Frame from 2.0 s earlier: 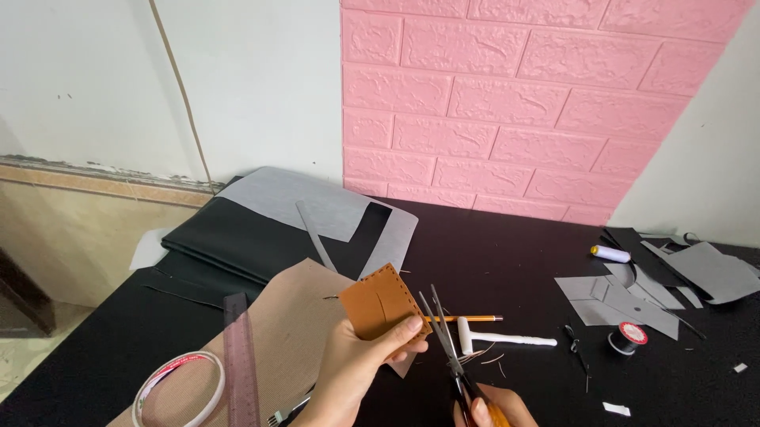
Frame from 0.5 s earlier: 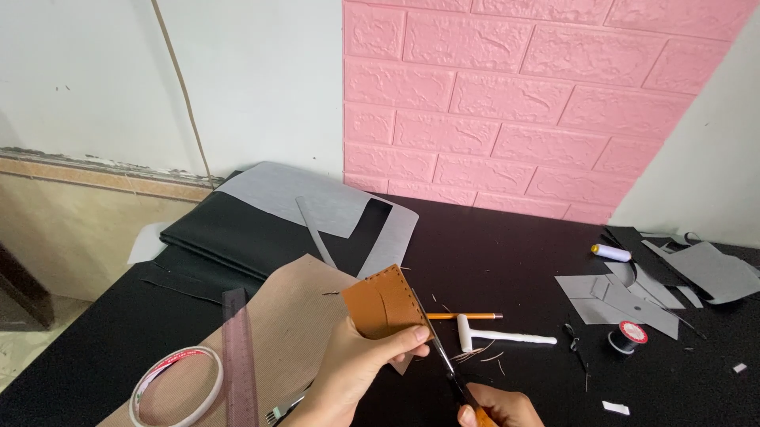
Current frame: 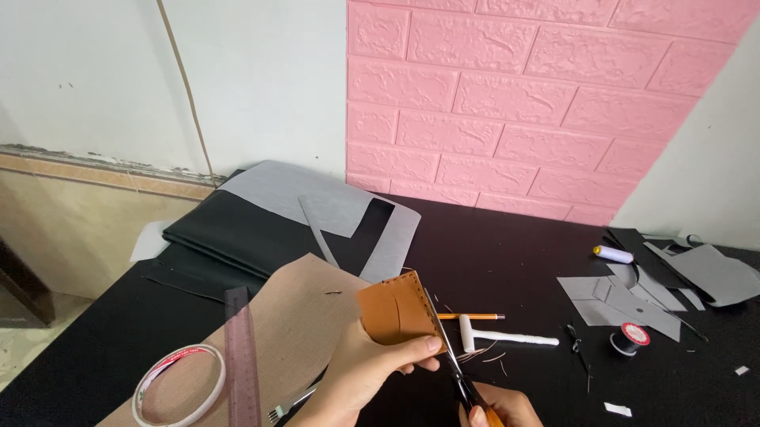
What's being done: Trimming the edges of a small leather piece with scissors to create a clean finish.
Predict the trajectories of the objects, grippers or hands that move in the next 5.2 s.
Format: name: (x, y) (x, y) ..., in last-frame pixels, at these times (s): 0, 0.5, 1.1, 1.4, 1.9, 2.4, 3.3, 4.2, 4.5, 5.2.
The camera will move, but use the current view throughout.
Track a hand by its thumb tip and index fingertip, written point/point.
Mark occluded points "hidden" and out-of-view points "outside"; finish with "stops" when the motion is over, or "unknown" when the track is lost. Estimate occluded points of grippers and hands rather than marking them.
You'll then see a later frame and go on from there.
small brown stitched leather piece: (401, 316) (400, 324) (405, 327) (404, 327) (403, 327) (404, 327) (428, 353) (454, 332) (458, 329) (458, 328)
orange-handled scissors: (457, 375) (456, 375) (456, 373) (454, 373) (453, 373) (454, 373) (508, 340) (535, 341) (543, 340) (545, 340)
left hand: (439, 340)/(433, 330) (429, 323)/(429, 334) (430, 325)/(426, 350) (429, 325)/(430, 333) (428, 321)/(434, 333) (430, 324)/(433, 333) (458, 361)/(454, 354) (426, 327)/(426, 318) (414, 314)/(428, 316) (461, 377)/(460, 335)
right hand: (466, 403)/outside (464, 400)/outside (460, 401)/outside (456, 396)/outside (454, 396)/outside (455, 395)/outside (475, 369)/(476, 378) (475, 368)/(501, 367) stops

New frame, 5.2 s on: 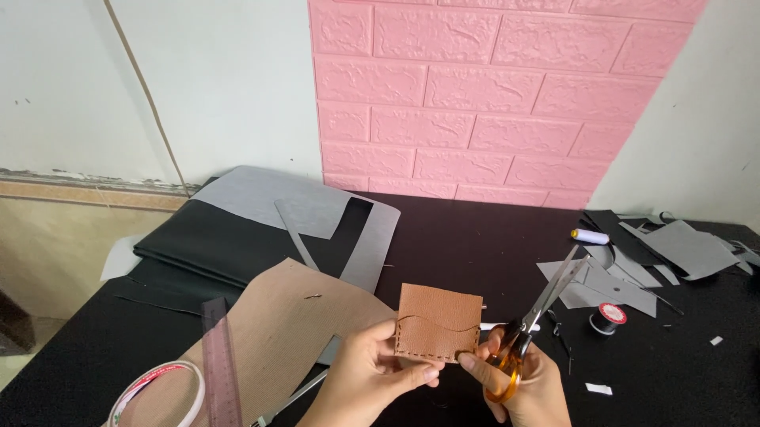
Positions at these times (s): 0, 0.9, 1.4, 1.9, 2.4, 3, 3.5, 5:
small brown stitched leather piece: (438, 324) (386, 322) (380, 317) (398, 334) (406, 363) (404, 389) (391, 356) (392, 355)
orange-handled scissors: (525, 329) (468, 336) (471, 336) (474, 333) (469, 342) (477, 332) (450, 354) (438, 362)
left hand: (440, 374)/(439, 331) (411, 333)/(408, 332) (406, 328)/(403, 337) (427, 347)/(424, 337) (418, 340)/(419, 344) (434, 372)/(419, 377) (405, 323)/(405, 323) (401, 322)/(409, 322)
right hand: (462, 359)/(489, 356) (465, 364)/(462, 396) (475, 363)/(467, 398) (451, 368)/(447, 355) (450, 375)/(451, 379) (463, 359)/(451, 372) (469, 390)/(448, 391) (442, 394)/outside

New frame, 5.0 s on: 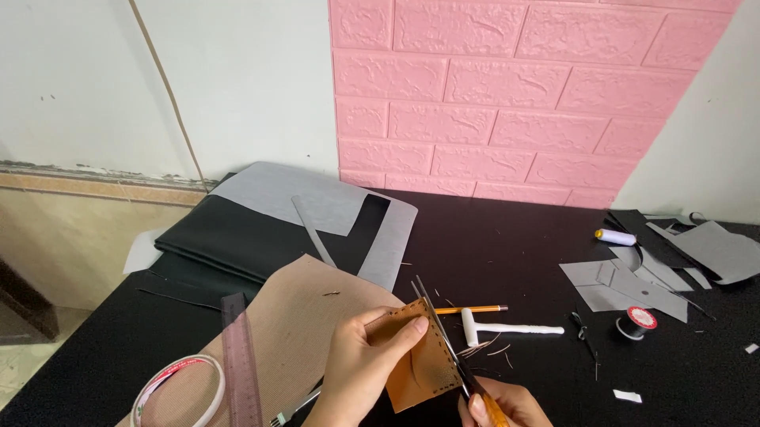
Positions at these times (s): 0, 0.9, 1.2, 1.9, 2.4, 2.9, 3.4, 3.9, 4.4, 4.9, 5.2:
small brown stitched leather piece: (416, 356) (414, 354) (414, 354) (413, 352) (420, 355) (421, 360) (401, 338) (405, 340) (404, 337) stops
orange-handled scissors: (460, 363) (461, 363) (460, 363) (459, 363) (491, 331) (471, 349) (464, 362) (460, 366) stops
left hand: (425, 322)/(433, 323) (424, 319)/(431, 316) (423, 320)/(431, 314) (422, 319)/(429, 313) (432, 325)/(437, 324) (440, 334)/(440, 336) (425, 318)/(404, 351) (429, 324)/(416, 350) (427, 320)/(418, 342) (424, 317)/(417, 344) (422, 318)/(427, 324)
right hand: (465, 396)/outside (463, 396)/outside (463, 395)/outside (459, 393)/(472, 426) (491, 363)/(475, 387) (464, 385)/(458, 390) (484, 391)/outside (486, 398)/outside (471, 407)/outside (464, 405)/outside (463, 407)/outside

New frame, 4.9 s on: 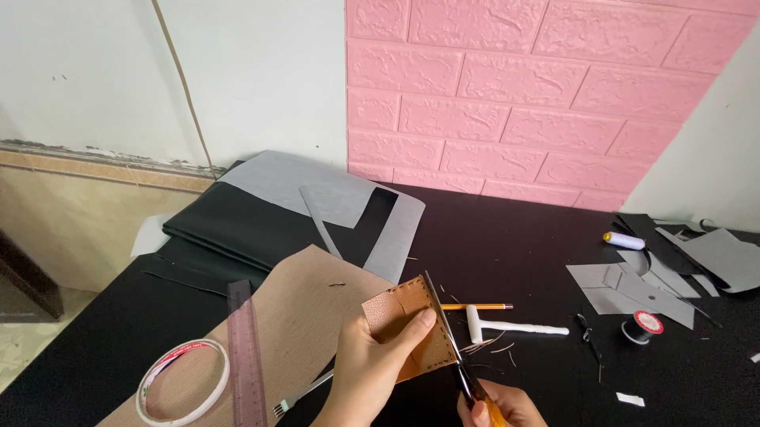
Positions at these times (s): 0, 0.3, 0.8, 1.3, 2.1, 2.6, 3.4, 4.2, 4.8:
orange-handled scissors: (461, 363) (460, 363) (458, 363) (480, 345) (462, 361) stops
left hand: (431, 311)/(424, 338) (430, 311)/(434, 318) (429, 310)/(433, 320) (432, 312)/(437, 312) (426, 309)/(429, 311) (430, 308)/(432, 325) (430, 311)/(434, 324) (425, 306)/(432, 313) (425, 306)/(432, 315)
right hand: (467, 401)/outside (465, 402)/outside (460, 399)/(476, 426) (484, 378)/(486, 421) (478, 397)/outside (473, 400)/outside (463, 401)/outside (482, 396)/outside (474, 401)/outside

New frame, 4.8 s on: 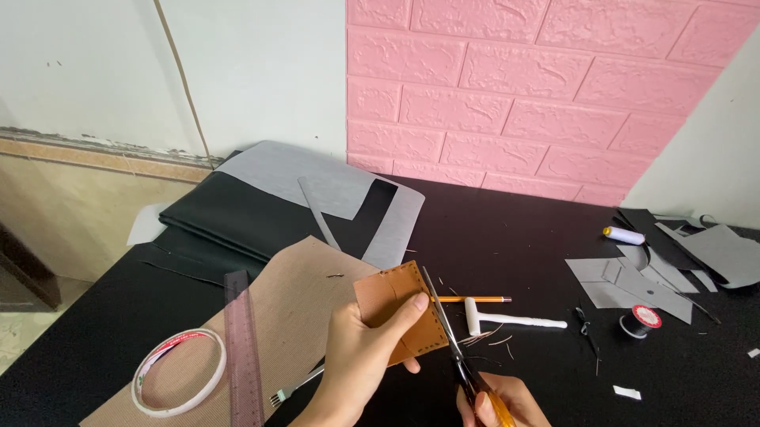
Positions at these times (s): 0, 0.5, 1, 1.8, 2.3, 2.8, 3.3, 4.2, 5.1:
small brown stitched leather piece: (401, 316) (403, 316) (404, 318) (404, 316) (407, 319) (405, 318) (408, 317) (448, 371) (435, 340)
orange-handled scissors: (457, 353) (457, 355) (455, 356) (457, 356) (458, 356) (456, 355) (459, 353) (506, 319) (508, 319)
left hand: (424, 298)/(431, 307) (426, 299)/(432, 313) (427, 302)/(432, 317) (426, 301)/(430, 321) (429, 302)/(435, 320) (428, 301)/(433, 321) (431, 303)/(439, 313) (486, 367)/(487, 349) (463, 330)/(466, 335)
right hand: (472, 393)/outside (468, 394)/outside (464, 395)/outside (464, 393)/outside (467, 396)/outside (462, 391)/outside (460, 385)/(465, 421) (485, 355)/(495, 380) (481, 362)/(480, 363)

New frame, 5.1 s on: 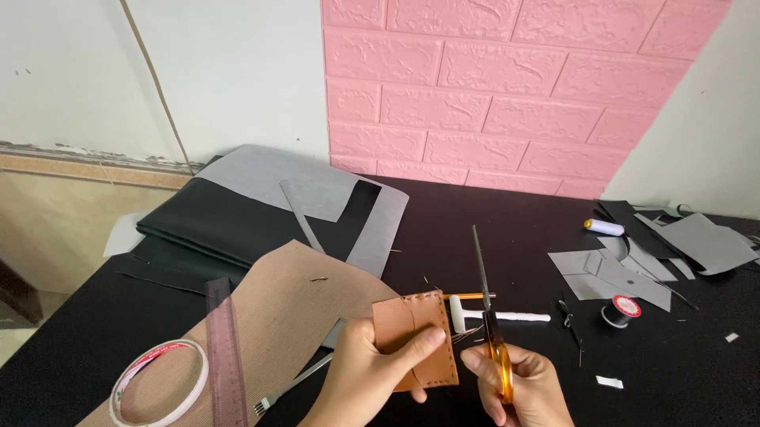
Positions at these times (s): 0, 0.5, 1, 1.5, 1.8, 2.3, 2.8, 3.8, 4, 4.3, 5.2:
small brown stitched leather piece: (416, 342) (417, 335) (429, 333) (424, 320) (420, 316) (395, 292) (379, 282) (392, 292) (412, 324) (397, 356) (355, 288)
orange-handled scissors: (489, 317) (490, 316) (506, 311) (500, 311) (514, 301) (536, 287) (588, 322) (562, 345) (584, 372) stops
left hand: (442, 330)/(446, 335) (412, 313)/(412, 345) (436, 335)/(391, 363) (427, 321)/(429, 315) (420, 316)/(422, 316) (395, 297)/(397, 291) (381, 285)/(382, 277) (392, 299)/(397, 297) (415, 334)/(417, 324) (409, 353)/(406, 347) (357, 272)/(360, 267)
right hand: (466, 359)/(465, 360) (468, 357)/(468, 359) (482, 346)/(480, 344) (479, 348)/(474, 354) (519, 322)/(485, 349) (541, 315)/(512, 298) (590, 347)/(614, 391) (551, 363)/(551, 365) (464, 348)/(460, 332) (408, 367)/(412, 376) (577, 403)/(603, 361)

